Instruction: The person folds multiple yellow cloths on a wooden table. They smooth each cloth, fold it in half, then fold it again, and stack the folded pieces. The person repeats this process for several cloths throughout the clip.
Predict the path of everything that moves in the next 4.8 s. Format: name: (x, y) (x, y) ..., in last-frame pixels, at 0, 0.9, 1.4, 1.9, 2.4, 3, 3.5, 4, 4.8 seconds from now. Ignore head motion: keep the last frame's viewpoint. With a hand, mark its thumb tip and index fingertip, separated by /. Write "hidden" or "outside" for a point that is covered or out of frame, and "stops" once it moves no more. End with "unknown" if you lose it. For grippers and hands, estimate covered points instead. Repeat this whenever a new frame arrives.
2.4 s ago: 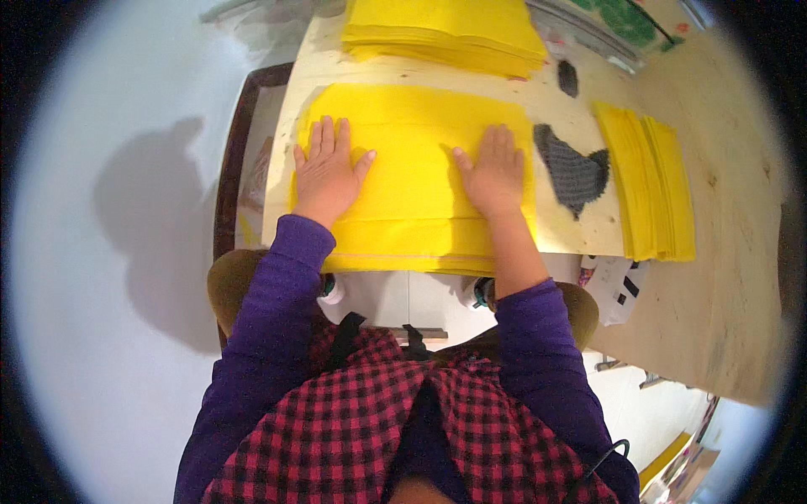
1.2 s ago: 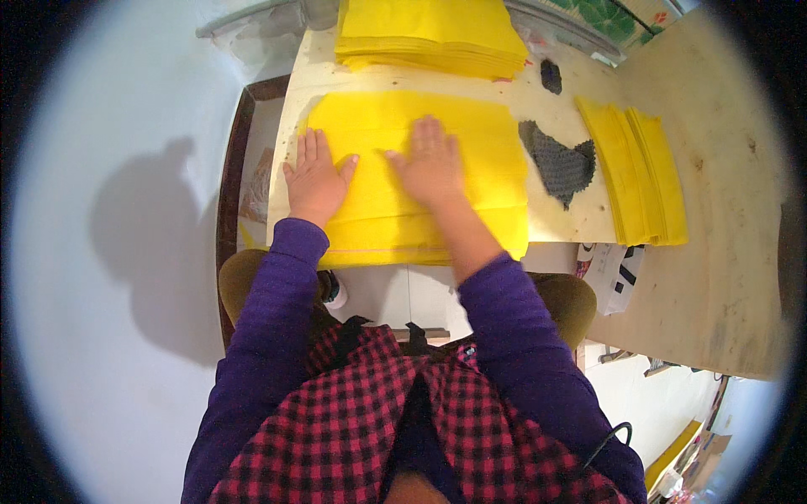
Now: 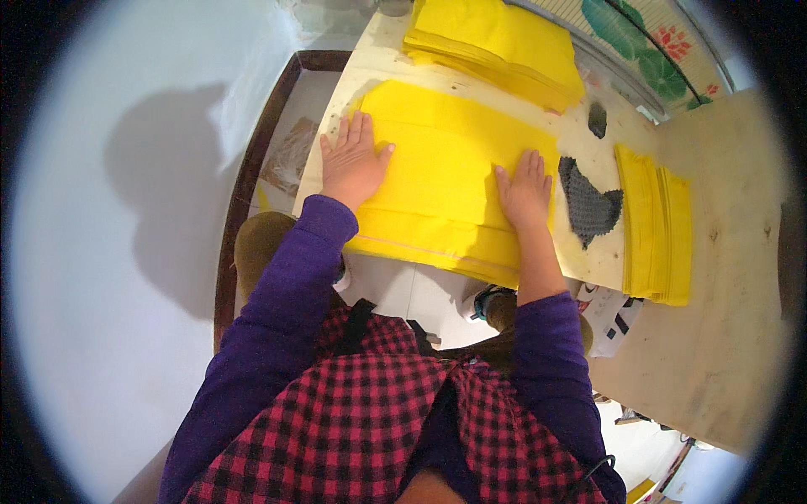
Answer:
folded bundle of yellow cloths: (439, 176) (433, 164) (484, 57) (502, 93) (498, 84) (441, 182) (430, 180) (437, 180) (451, 185)
left hand: (385, 145)/(364, 114) (297, 131)/(267, 108) (404, 10)/(435, 3) (456, 88)/(471, 82) (453, 72)/(466, 71) (408, 207)/(418, 205) (335, 150)/(335, 133) (354, 158)/(359, 140) (360, 162)/(363, 144)
right hand: (498, 169)/(530, 150) (451, 136)/(456, 119) (541, 80)/(539, 58) (528, 131)/(520, 109) (542, 117)/(528, 98) (447, 151)/(451, 141) (448, 142)/(451, 128) (442, 133)/(442, 119) (388, 152)/(396, 123)

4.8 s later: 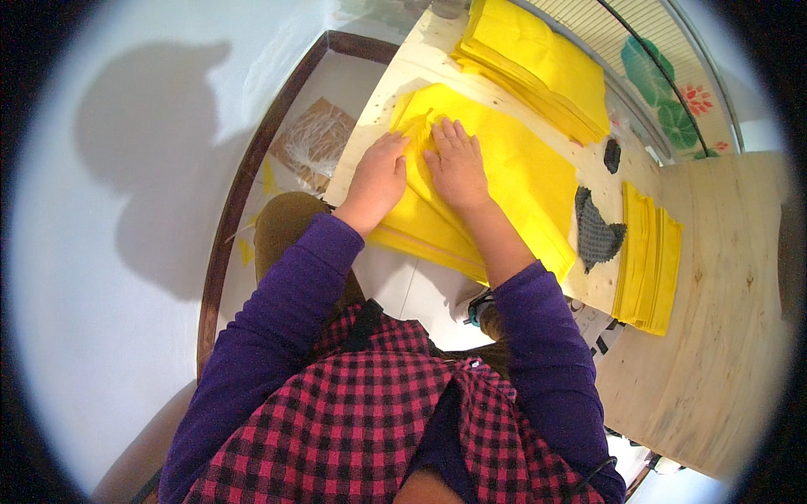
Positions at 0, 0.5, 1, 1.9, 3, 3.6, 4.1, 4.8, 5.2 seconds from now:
folded bundle of yellow cloths: (477, 195) (478, 195) (479, 196) (490, 205) (479, 204) (486, 211) stops
left hand: (399, 157)/(404, 140) (398, 157)/(403, 140) (398, 158)/(406, 141) (478, 148)/(476, 139) (449, 160)/(456, 143) (496, 195)/(511, 172) (481, 197)/(497, 174) (463, 174)/(478, 158) (442, 144)/(452, 121)
right hand: (427, 153)/(437, 126) (417, 158)/(431, 135) (426, 145)/(432, 135) (407, 162)/(416, 136) (518, 223)/(531, 206) (512, 225)/(529, 206) (506, 226)/(527, 205) (481, 212)/(519, 198) (500, 232)/(541, 221)

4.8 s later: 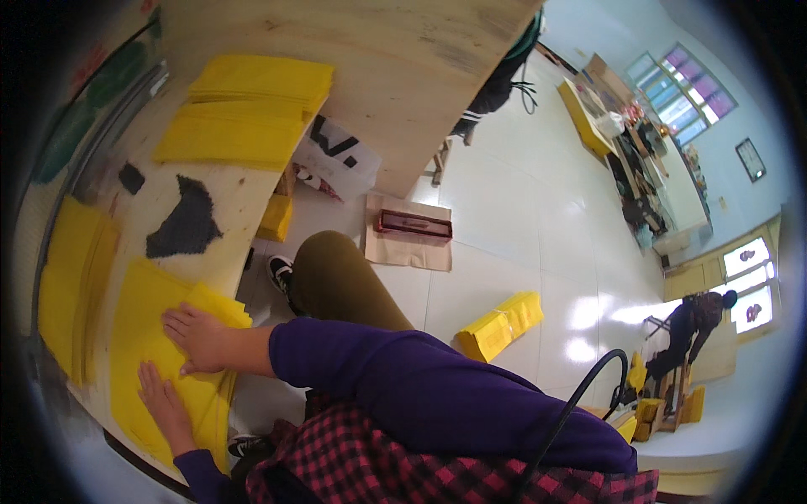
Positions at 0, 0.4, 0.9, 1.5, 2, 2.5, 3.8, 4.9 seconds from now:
folded bundle of yellow cloths: (177, 375) (177, 375) (177, 375) (177, 375) (177, 375) (177, 377) (149, 362) (229, 141)
left hand: (164, 382)/(150, 363) (151, 389)/(133, 377) (153, 393)/(129, 401) unknown
right hand: (184, 374)/(167, 325) (195, 356)/(181, 301) (195, 344)/(183, 291) (187, 364)/(167, 319) (213, 312)/(202, 267) (162, 345)/(158, 329) (162, 330)/(156, 322) (300, 133)/(299, 126)

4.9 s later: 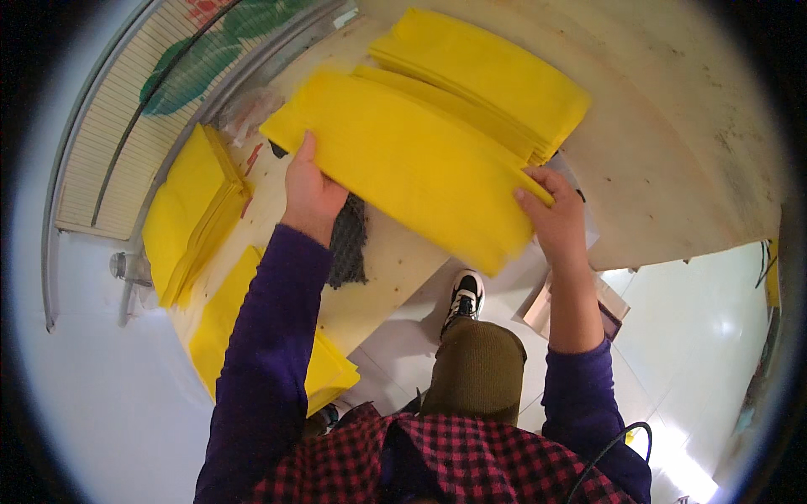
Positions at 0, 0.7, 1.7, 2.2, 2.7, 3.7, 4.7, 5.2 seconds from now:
folded bundle of yellow cloths: (410, 164) (381, 223) (379, 247) (389, 254) stops
folded stack of yellow cloths: (454, 111) (454, 111) (454, 111) (454, 111) (418, 156) stops
dark gray knitted rag: (347, 242) (347, 242) (280, 239) (264, 224) stops
left hand: (306, 128)/(325, 114) (324, 223)/(326, 194) (310, 174)/(319, 146) (455, 162)/(463, 137) (450, 169)/(459, 144) (423, 141)/(422, 118) stops
right hand: (519, 191)/(522, 177) (478, 246)/(477, 231) (478, 254)/(479, 244) (518, 180)/(524, 165) (502, 195)/(510, 170) (516, 189)/(519, 176) (477, 140)/(483, 135) (484, 139)/(492, 136)

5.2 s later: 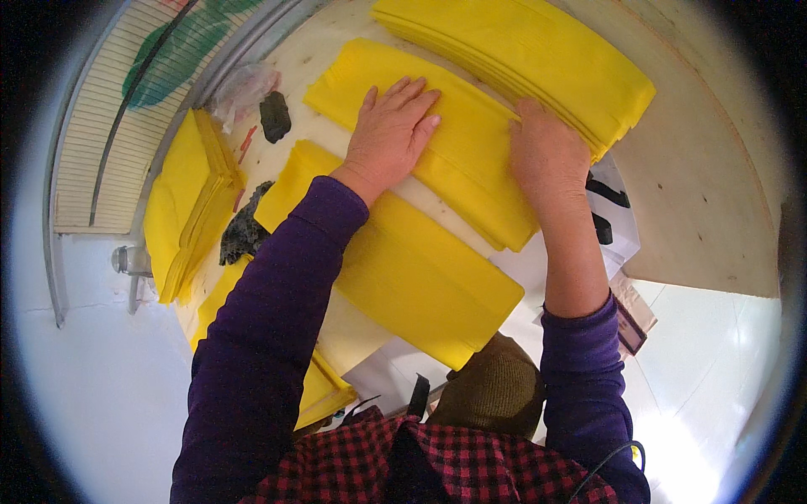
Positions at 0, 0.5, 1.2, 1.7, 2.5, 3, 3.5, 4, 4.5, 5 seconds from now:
folded stack of yellow cloths: (435, 139) (437, 142) (455, 140) (455, 140) (454, 141) (453, 137) (445, 139) (436, 133) (439, 132) (428, 136)
left hand: (435, 119)/(433, 93) (429, 111)/(429, 91) (427, 111)/(427, 86) (498, 107)/(519, 82) (474, 153)/(495, 136) (486, 133)/(513, 101) (462, 131)/(467, 101) (451, 125)/(451, 111) (410, 77)/(412, 55) (404, 81)/(403, 62)
right hand: (518, 124)/(528, 121) (516, 127)/(522, 117) (481, 281)/(477, 274) (478, 288)/(476, 274) (570, 160)/(567, 155) (555, 175)/(549, 161) (565, 180)/(561, 164) (456, 111)/(468, 86) (454, 125)/(467, 92) (444, 139)/(462, 91)

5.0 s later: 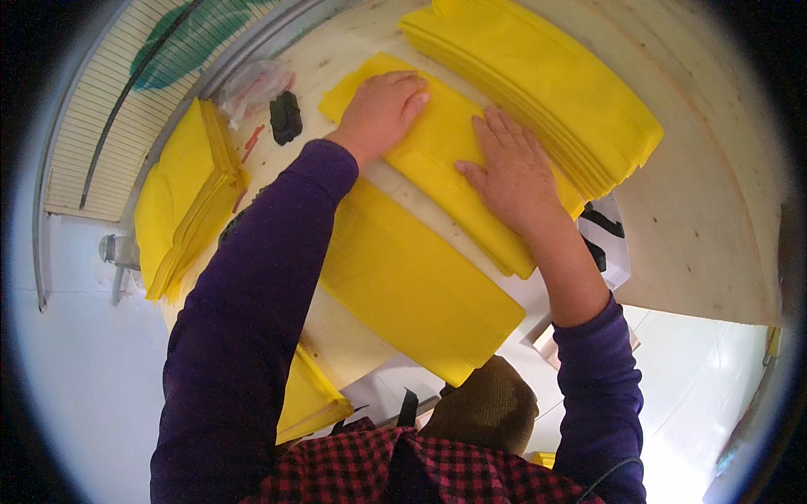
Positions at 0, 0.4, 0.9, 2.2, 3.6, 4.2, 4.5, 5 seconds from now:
folded bundle of yellow cloths: (397, 275) (397, 275) (397, 275) (397, 275) (383, 276) (430, 240) (451, 162) (456, 167)
left hand: (424, 98)/(425, 78) (428, 97)/(412, 69) (420, 99)/(404, 69) (412, 93)/(388, 65) (345, 244)/(354, 188) (313, 137)/(308, 122) (379, 27)/(377, 26) (386, 60)/(383, 55)
right hand: (460, 161)/(482, 115) (459, 166)/(479, 121) (411, 132)/(437, 87) (506, 226)/(531, 162) (495, 316)/(494, 302) (567, 271)/(560, 258) (588, 219)/(577, 198) (572, 210)/(580, 189)

